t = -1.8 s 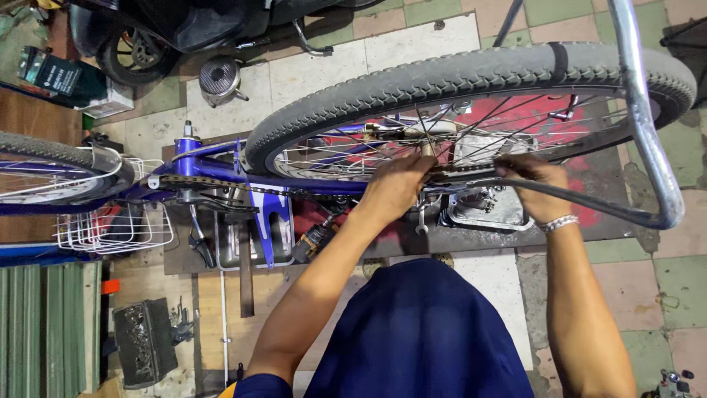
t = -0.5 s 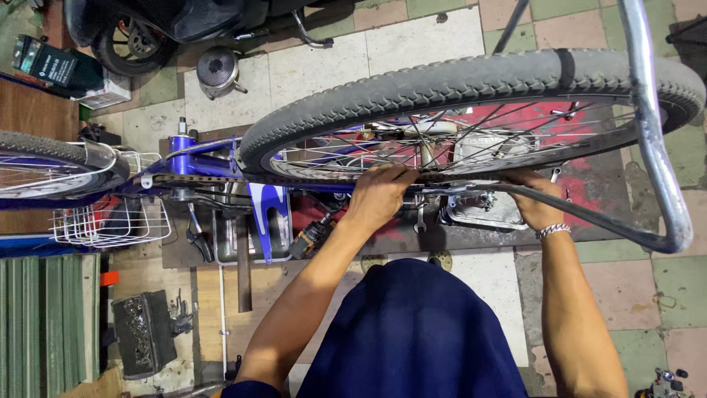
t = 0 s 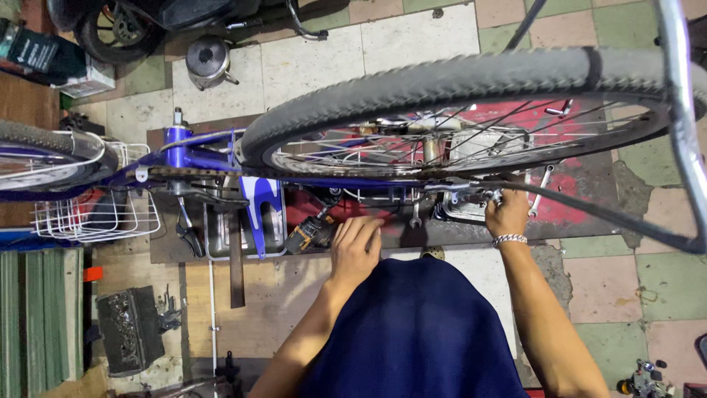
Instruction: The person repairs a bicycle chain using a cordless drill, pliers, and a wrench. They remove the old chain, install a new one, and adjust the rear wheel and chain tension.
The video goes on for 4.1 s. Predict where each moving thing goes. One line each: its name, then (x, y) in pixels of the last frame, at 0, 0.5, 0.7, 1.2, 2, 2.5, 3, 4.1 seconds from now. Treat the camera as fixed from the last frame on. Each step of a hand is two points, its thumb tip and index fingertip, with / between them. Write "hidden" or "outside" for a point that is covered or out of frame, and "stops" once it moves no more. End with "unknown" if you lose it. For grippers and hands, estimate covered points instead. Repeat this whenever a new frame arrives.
rusty bicycle chain: (365, 174) (355, 172) (357, 175) (355, 174) (348, 184) (349, 181) (349, 180) (320, 175)
left hand: (378, 230)/(379, 221) (371, 237)/(370, 228) (369, 244)/(369, 235) (373, 200)/(363, 187) (397, 191)/(396, 190) (382, 184)/(379, 182) (359, 191)/(361, 185) (337, 201)/(336, 193)
right hand: (492, 201)/(495, 189) (521, 182)/(523, 164) (528, 175)/(534, 163) (469, 188)/(465, 179) (461, 201)/(442, 189) (450, 191)/(446, 181) (452, 188)/(448, 181) (349, 191)/(354, 189)

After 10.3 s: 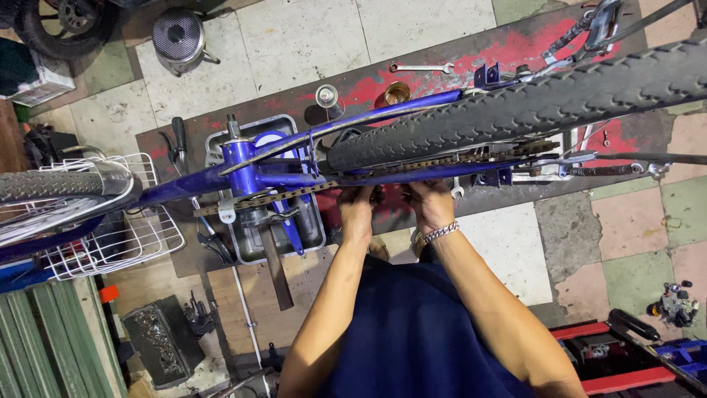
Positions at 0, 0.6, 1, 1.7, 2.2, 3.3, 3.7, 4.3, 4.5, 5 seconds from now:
rusty bicycle chain: (376, 174) (378, 172) (382, 173) (312, 188) (251, 202) (247, 194) (427, 170) stops
left hand: (373, 180)/(374, 180) (373, 180)/(376, 181) (371, 181)/(374, 183) (368, 180)/(370, 182) (408, 202)/(406, 203) (417, 207)/(412, 204) (424, 206)/(420, 202) (506, 203)/(507, 209) (578, 183)/(593, 186) (638, 178)/(616, 168)
right hand: (411, 180)/(412, 172) (412, 181)/(411, 173) (409, 183)/(410, 175) (424, 186)/(419, 182) (543, 172)/(540, 165) (544, 159)/(530, 147) (532, 169)/(525, 156) (630, 181)/(627, 155) (624, 200)/(606, 175) (639, 178)/(597, 186)

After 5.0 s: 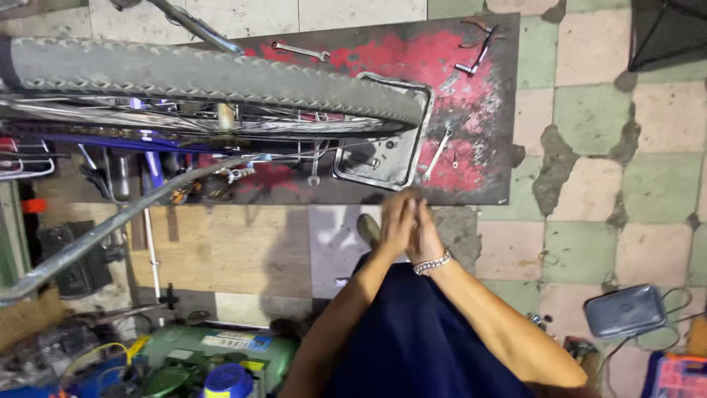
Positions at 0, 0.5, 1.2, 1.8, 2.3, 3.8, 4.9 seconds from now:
ratchet socket wrench: (481, 53) (481, 53) (458, 111) (390, 237) (294, 235) (284, 237) hidden
left hand: (414, 206)/(410, 192) (405, 211)/(404, 219) (421, 220)/(420, 222) (417, 245)/(420, 246) (305, 247)/(291, 235) (247, 177)/(248, 170) (242, 177)/(245, 172)
right hand: (425, 207)/(400, 206) (468, 135)/(469, 121) (455, 120)/(460, 124) (384, 220)/(385, 223) (316, 191)/(318, 201) (328, 204)/(325, 197) (325, 202)/(321, 199)

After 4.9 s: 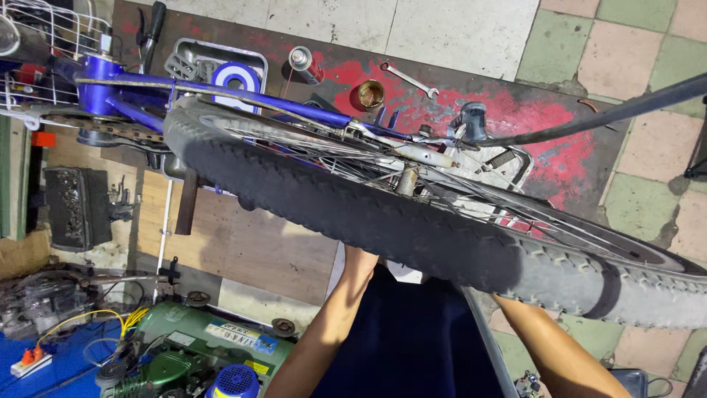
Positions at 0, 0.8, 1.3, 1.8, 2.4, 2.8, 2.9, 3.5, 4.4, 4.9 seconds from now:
ratchet socket wrench: hidden (420, 286) (444, 276) (415, 269) (422, 278) hidden hidden hidden (538, 244) (538, 244)
bicycle rear wheel with gray tire: (411, 205) (411, 205) (411, 205) (411, 205) (411, 205) (411, 205) (411, 205) (411, 205) (417, 204) (414, 167)
left hand: (385, 215)/(384, 208) (381, 215)/(380, 208) (378, 212)/(378, 207) (384, 210)/(379, 200) (382, 210)/(380, 201) (369, 210)/(371, 204) (371, 214)/(365, 200) (368, 220)/(356, 203) (354, 205)/(344, 196) (286, 163)/(269, 157)
right hand: (444, 252)/(433, 245) (436, 240)/(427, 236) (455, 221)/(440, 224) (435, 247)/(427, 241) (440, 249)/(431, 251) (440, 249)/(440, 236) (442, 250)/(441, 240) (510, 247)/(503, 248) (640, 188)/(619, 145) (652, 179)/(620, 148)

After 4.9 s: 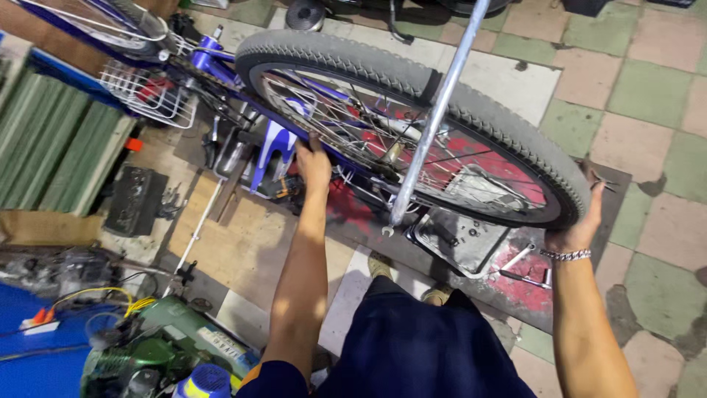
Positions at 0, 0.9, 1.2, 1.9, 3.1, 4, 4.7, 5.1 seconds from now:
rusty bicycle chain: (320, 142) (320, 142) (320, 142) (320, 142) (314, 129) (308, 125) (296, 132) (292, 129)
left hand: (312, 127)/(302, 126) (319, 124)/(302, 115) (314, 128)/(309, 123) (278, 137)/(282, 138) (302, 128)/(305, 128) (298, 126)/(302, 127) (277, 137)/(283, 142) (250, 128)/(258, 136)
right hand: (603, 190)/(580, 168) (624, 181)/(609, 164) (611, 171)/(596, 151) (397, 241)/(393, 237) (325, 146)/(321, 146) (317, 135)/(312, 138) (319, 137)/(313, 143) (320, 140)/(313, 144)

